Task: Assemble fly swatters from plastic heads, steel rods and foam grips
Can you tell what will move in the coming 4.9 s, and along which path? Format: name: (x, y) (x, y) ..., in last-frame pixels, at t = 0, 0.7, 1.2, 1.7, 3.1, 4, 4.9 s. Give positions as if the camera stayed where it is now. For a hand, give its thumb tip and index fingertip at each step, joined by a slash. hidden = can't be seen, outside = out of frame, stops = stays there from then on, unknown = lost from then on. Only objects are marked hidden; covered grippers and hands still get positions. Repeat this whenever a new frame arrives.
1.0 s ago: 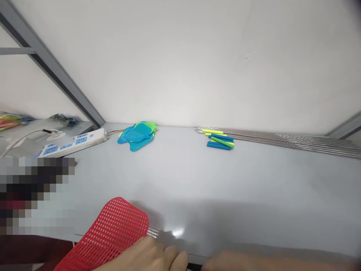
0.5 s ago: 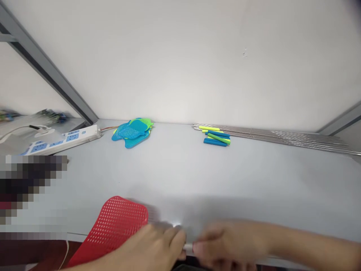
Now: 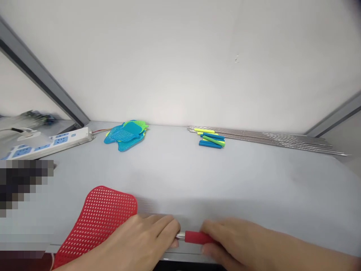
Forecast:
red fly swatter: (116, 224) (117, 236) (124, 242) (127, 242) (202, 127) (209, 133) (212, 135)
left hand: (159, 238)/(173, 246) (168, 254)/(173, 261) (157, 269)/(175, 266) (164, 270)/(179, 267) (201, 105)/(214, 106) (199, 134)/(186, 164) (204, 135)/(188, 163)
right hand: (207, 249)/(215, 255) (199, 264)/(203, 260) (200, 257)/(204, 269) (196, 260)/(202, 270) (182, 167)/(191, 179) (184, 168)/(198, 173) (186, 169)/(198, 172)

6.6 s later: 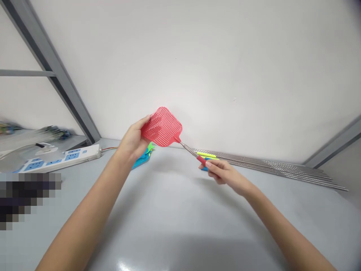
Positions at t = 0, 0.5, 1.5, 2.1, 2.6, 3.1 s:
red fly swatter: (176, 139) (184, 147) (188, 151) (198, 158) (193, 160) (186, 158)
left hand: (152, 118)/(157, 115) (151, 115)/(168, 131) (167, 129)/(176, 140) (176, 145)/(179, 145) (170, 149)/(172, 152) (168, 148)/(165, 150)
right hand: (209, 164)/(203, 171) (226, 160)/(223, 170) (232, 162)/(226, 161) (235, 161)/(231, 162) (230, 161)/(233, 172) (218, 163)/(215, 164)

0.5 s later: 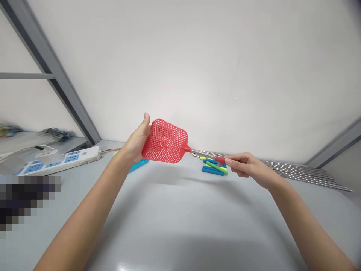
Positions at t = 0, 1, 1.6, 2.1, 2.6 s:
red fly swatter: (184, 148) (189, 152) (198, 159) (193, 161) (187, 159)
left hand: (151, 116)/(168, 132) (167, 130)/(176, 141) (176, 146)/(180, 146) (170, 150)/(172, 153) (168, 149)/(165, 151)
right hand: (227, 161)/(224, 171) (233, 163)/(227, 162) (236, 162)/(232, 163) (230, 162)/(235, 173) (219, 164)/(215, 165)

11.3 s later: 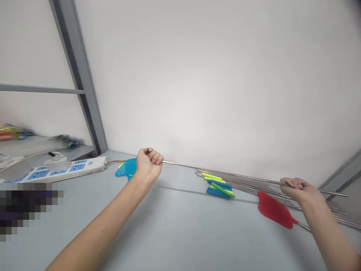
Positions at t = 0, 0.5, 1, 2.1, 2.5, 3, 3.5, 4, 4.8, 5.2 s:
steel rod: (237, 175) (237, 176) (247, 176) (267, 187) (282, 188) (296, 184) (292, 192) (292, 198) (279, 203) (274, 208)
left hand: (152, 150)/(147, 152) (150, 152)/(145, 154) (157, 156)/(150, 158) (207, 175)/(210, 174) (203, 205)/(203, 217) (226, 211)/(215, 225) (223, 210)/(212, 227) (211, 204)/(200, 219) (214, 191)/(201, 200) (218, 199)/(207, 208)
right hand: (293, 184)/(307, 187) (301, 178)/(295, 173) (300, 179)/(318, 185) (265, 180)/(276, 191) (262, 176)/(272, 187) (262, 178)/(262, 193) (253, 182)/(254, 198) (259, 183)/(262, 197) (266, 185)/(273, 200) (263, 191)/(272, 203)

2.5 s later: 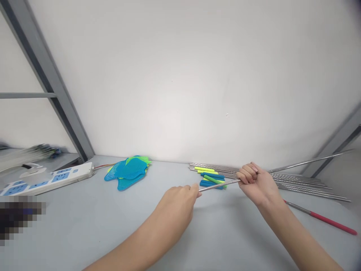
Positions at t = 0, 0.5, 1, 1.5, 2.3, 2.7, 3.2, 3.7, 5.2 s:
steel rod: (265, 173) (277, 168) (273, 176) (273, 182) (262, 189) (258, 193) (257, 197) (262, 198) (273, 208)
left hand: (191, 200)/(191, 212) (213, 202)/(204, 218) (210, 202)/(200, 220) (197, 198)/(187, 214) (201, 184)/(189, 196) (205, 192)/(195, 203) (211, 200)/(201, 214) (214, 204)/(203, 220) (216, 204)/(203, 223)
right hand: (249, 164)/(258, 173) (247, 166)/(248, 181) (239, 171)/(240, 187) (245, 171)/(248, 184) (252, 172)/(258, 186) (250, 178)/(258, 189) (245, 180)/(248, 195) (241, 182)/(246, 198) (261, 187)/(270, 208)

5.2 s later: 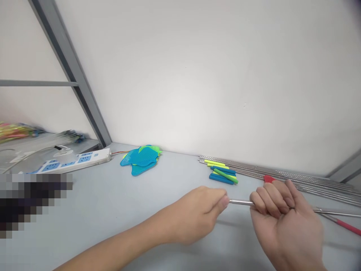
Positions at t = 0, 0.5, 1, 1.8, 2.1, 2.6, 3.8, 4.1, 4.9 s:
steel rod: (299, 209) (294, 205) (283, 191) (277, 184) (273, 172) (278, 173) (284, 177) stops
left hand: (229, 197)/(215, 213) (226, 199)/(214, 217) (223, 226)/(209, 237) (207, 200)/(196, 215) (188, 166)/(179, 178) (187, 163)/(177, 177) (197, 180)/(193, 191) (192, 181)/(191, 190) (192, 171)/(189, 181)
right hand: (282, 185)/(292, 208) (280, 181)/(288, 204) (260, 176)/(263, 197) (280, 164)/(293, 175) (297, 164)/(316, 171) (295, 166)/(316, 173) (311, 173)/(338, 179) (323, 170)/(352, 179) unknown

